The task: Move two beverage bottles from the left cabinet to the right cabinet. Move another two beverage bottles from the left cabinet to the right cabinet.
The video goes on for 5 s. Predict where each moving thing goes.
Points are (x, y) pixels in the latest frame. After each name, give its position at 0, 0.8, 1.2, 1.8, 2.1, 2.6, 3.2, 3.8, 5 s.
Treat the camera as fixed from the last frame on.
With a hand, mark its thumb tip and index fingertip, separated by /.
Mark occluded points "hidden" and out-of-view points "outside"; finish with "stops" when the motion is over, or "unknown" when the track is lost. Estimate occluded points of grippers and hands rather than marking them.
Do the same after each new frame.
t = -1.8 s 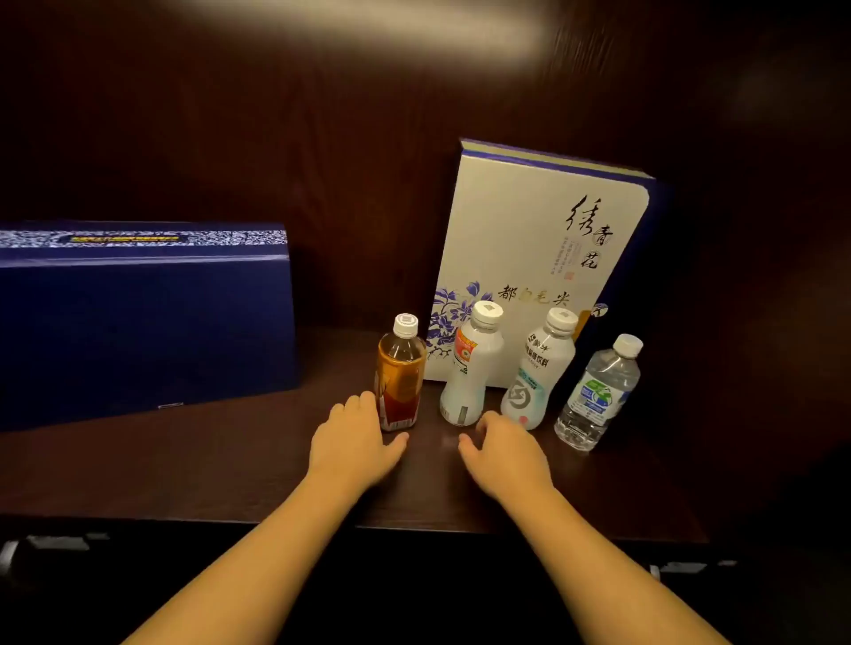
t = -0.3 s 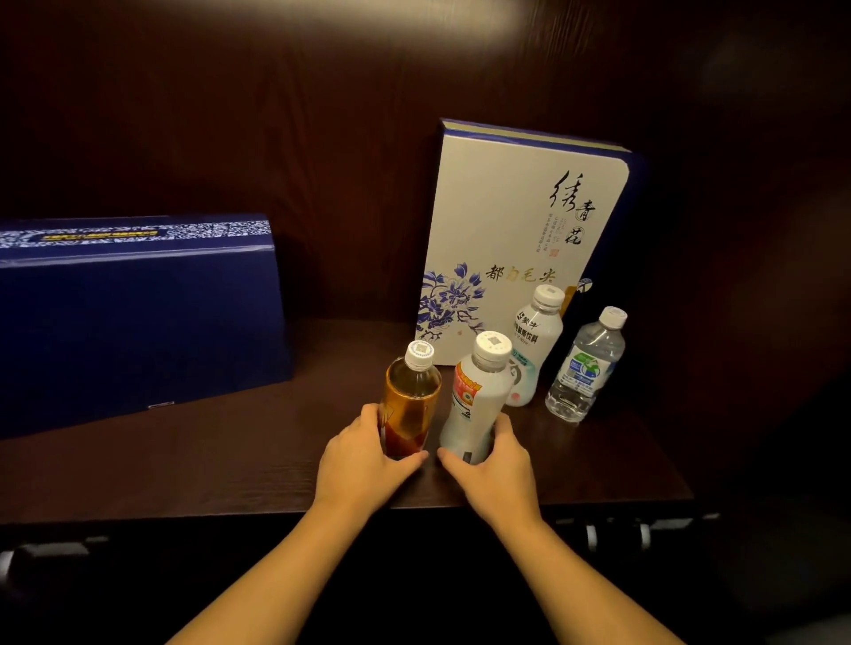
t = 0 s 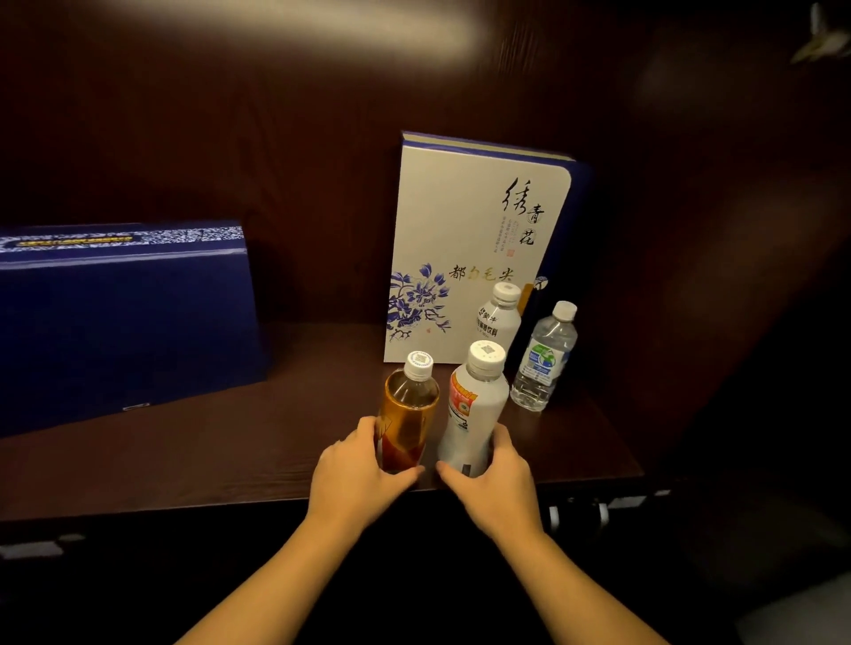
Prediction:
amber tea bottle: (407, 415) (792, 604) outside (815, 423) (772, 407) (736, 405) (723, 413) (755, 414) (755, 414)
white drink bottle: (473, 408) outside outside outside (838, 406) (795, 399) (784, 402) (800, 402) (800, 402)
left hand: (427, 467)/(387, 429) outside/(729, 592) outside/(849, 578) (841, 479)/(772, 436) (803, 455)/(736, 425) (752, 447)/(697, 426) (732, 462)/(680, 424) (760, 503)/(719, 486) (510, 397)/(469, 371)
right hand: (436, 466)/(473, 426) outside/(835, 604) outside (834, 481)/outside (792, 458)/(811, 425) (767, 451)/(769, 421) (758, 461)/(765, 416) (791, 480)/(786, 455) (530, 406)/(554, 378)

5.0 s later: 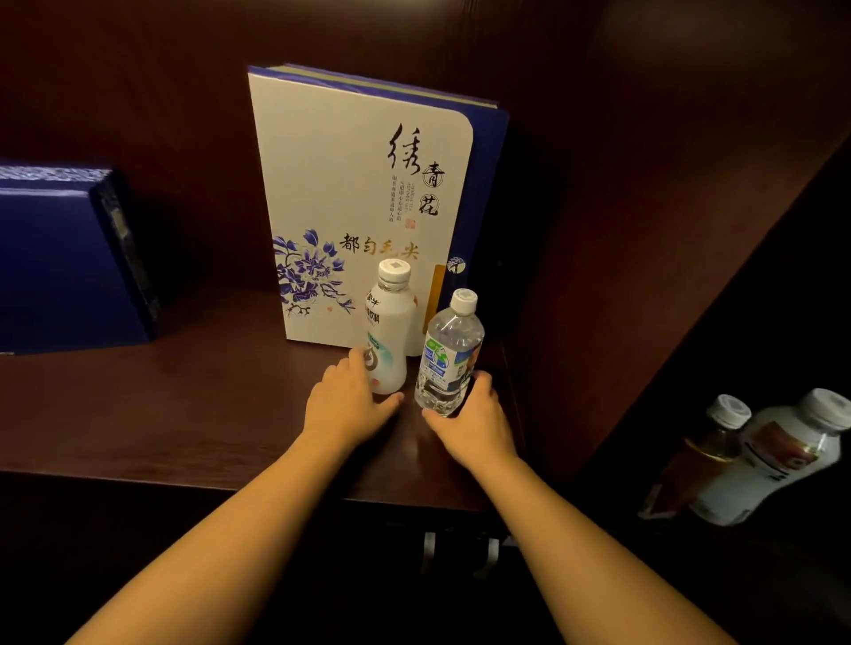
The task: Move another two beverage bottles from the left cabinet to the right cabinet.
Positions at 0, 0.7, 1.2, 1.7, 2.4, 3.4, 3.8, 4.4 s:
white drink bottle: (388, 327) (386, 338) (397, 423) outside outside (850, 453) (838, 450) (837, 456)
clear water bottle: (449, 354) (451, 369) (484, 459) outside outside outside outside outside
left hand: (404, 397)/(366, 361) (408, 396)/(372, 368) (436, 490)/(385, 452) outside outside (845, 511)/(783, 456) (828, 507)/(774, 454) outside/(801, 553)
right hand: (423, 410)/(467, 381) (416, 412)/(461, 387) (449, 519)/(488, 466) outside outside outside outside outside

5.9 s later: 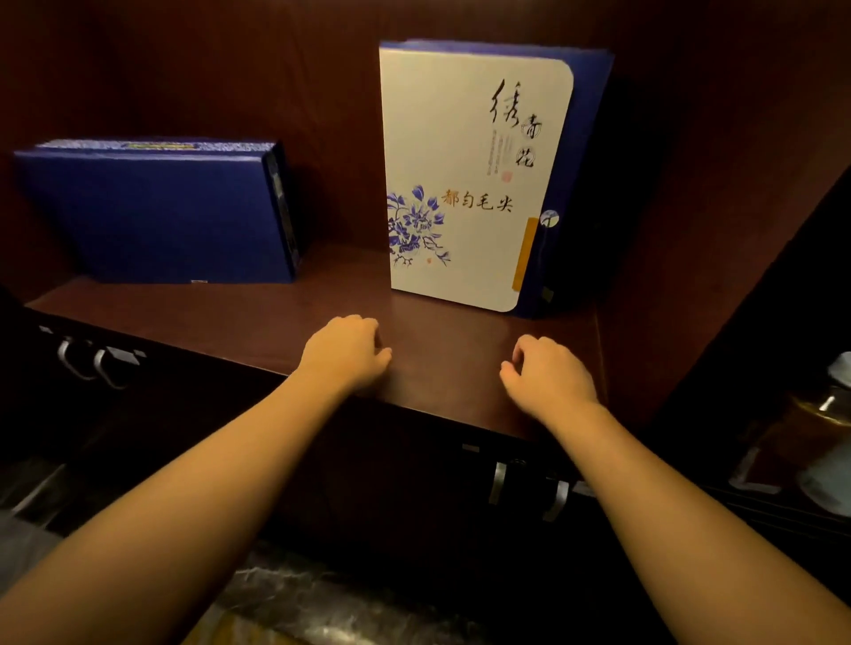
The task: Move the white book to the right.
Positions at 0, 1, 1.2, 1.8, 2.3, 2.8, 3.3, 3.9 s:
white book-shaped box with blue flowers: (479, 180) (476, 181) (472, 184) (469, 187) (455, 192) (442, 205) (422, 222) (218, 161)
left hand: (393, 348)/(375, 343) (428, 297)/(396, 271) (427, 299)/(396, 272) (418, 308)/(390, 279) (403, 327)/(377, 297) (389, 351)/(363, 317) (372, 372)/(350, 331) (335, 390)/(335, 344)
right hand: (504, 360)/(517, 361) (503, 305)/(553, 294) (501, 307)/(543, 300) (507, 317)/(543, 313) (504, 340)/(537, 337) (501, 365)/(538, 361) (499, 388)/(542, 375) (484, 404)/(529, 394)

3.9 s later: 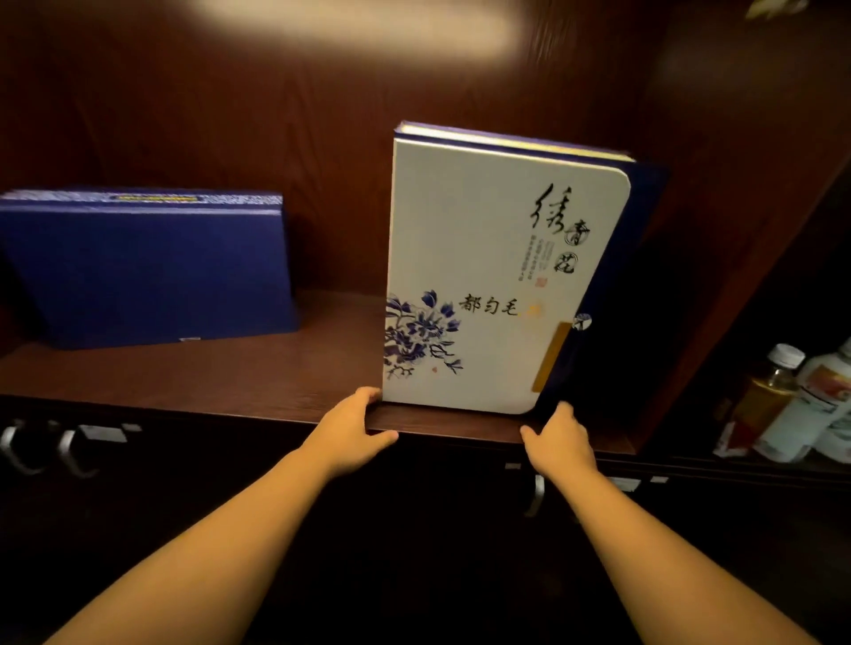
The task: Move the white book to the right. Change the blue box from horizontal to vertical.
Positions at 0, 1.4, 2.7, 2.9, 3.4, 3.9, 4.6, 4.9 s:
blue gift box: (160, 269) (196, 282) (230, 320) (209, 315) (227, 319) stops
left hand: (396, 433)/(380, 390) (145, 256)/(117, 194) (223, 224)/(183, 220) (230, 244)/(212, 204) (188, 259)/(237, 212) (150, 262)/(166, 205) (137, 267)/(178, 213) (137, 269)/(177, 213)
right hand: (526, 426)/(558, 412) (188, 228)/(204, 184) (65, 241)/(210, 243) (25, 253)/(136, 262) (219, 258)/(258, 191) (184, 258)/(232, 207) (155, 262)/(241, 218) (155, 266)/(231, 219)

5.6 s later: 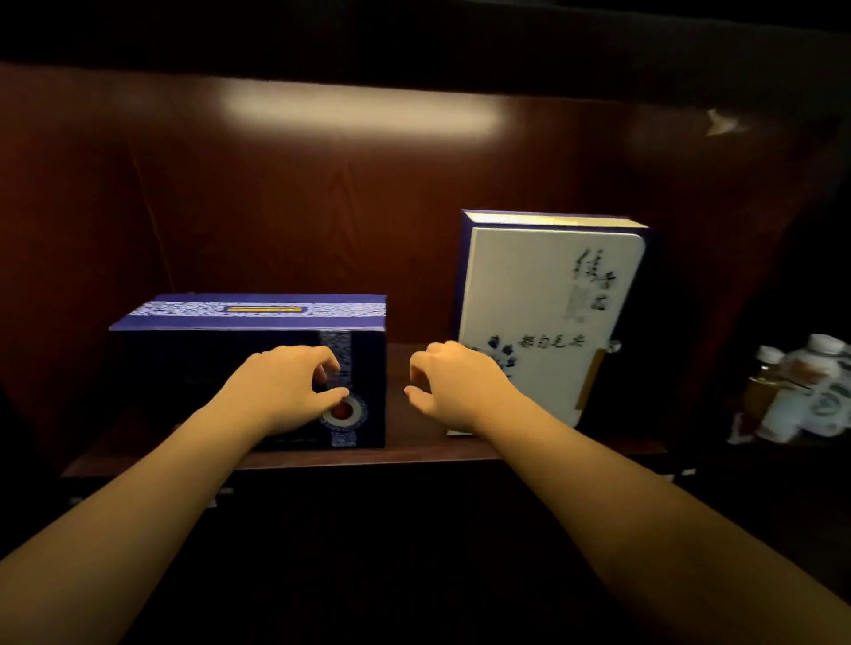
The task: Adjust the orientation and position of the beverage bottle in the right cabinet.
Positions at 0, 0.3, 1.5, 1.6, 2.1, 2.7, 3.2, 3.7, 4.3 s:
amber tea bottle: (757, 395) (757, 395) (769, 392) (765, 392) (772, 395) (775, 389) (779, 387) (784, 387) (805, 386)
left hand: (349, 392)/(339, 373) (549, 471)/(526, 466) (785, 359)/(785, 347) (776, 356)/(776, 351) (759, 358)/(765, 348) (773, 355)/(751, 338) (771, 355)/(751, 337) (771, 358)/(749, 340) (780, 357)/(765, 329)
right hand: (406, 389)/(416, 376) (620, 472)/(637, 473) (828, 339)/(825, 330) (813, 336)/(814, 326) (793, 339)/(816, 337) (801, 337)/(812, 337) (811, 346)/(789, 334) (794, 344)/(821, 339) (805, 342)/(797, 331)

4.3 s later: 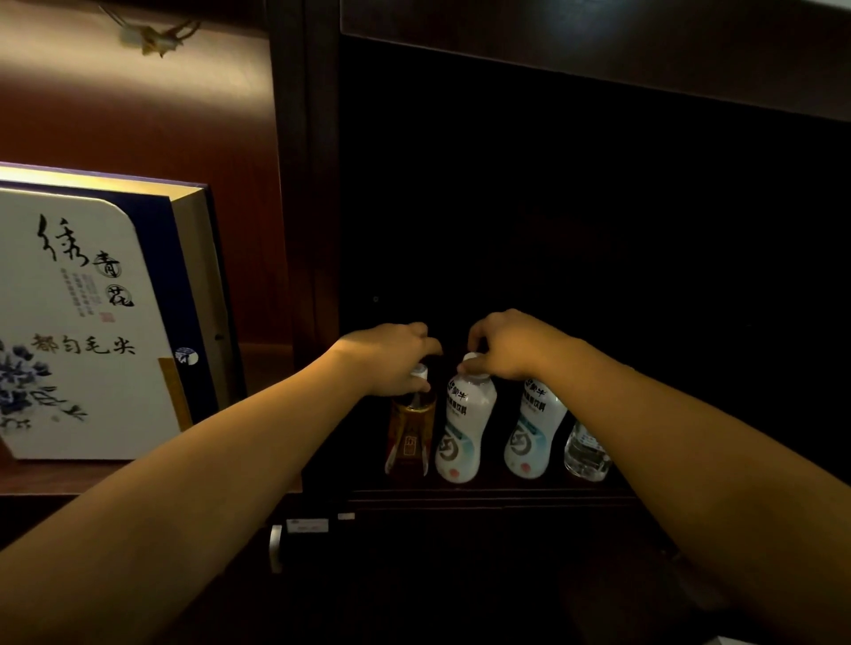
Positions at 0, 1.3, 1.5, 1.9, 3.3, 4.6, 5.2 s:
amber tea bottle: (411, 426) (450, 442) stops
clear water bottle: (590, 440) (590, 440) (590, 440) (603, 427) (592, 426) (573, 422) (560, 419)
left hand: (432, 384)/(441, 346) (471, 352)/(467, 323) (533, 332)/(531, 308) (571, 369)/(586, 354) (563, 374)/(558, 351) (562, 464)/(494, 412) (562, 493)/(513, 434)
right hand: (456, 367)/(472, 351) (507, 346)/(501, 329) (568, 327)/(561, 324) (604, 370)/(604, 361) (598, 378)/(600, 367) (579, 450)/(604, 408) (563, 463)/(569, 436)

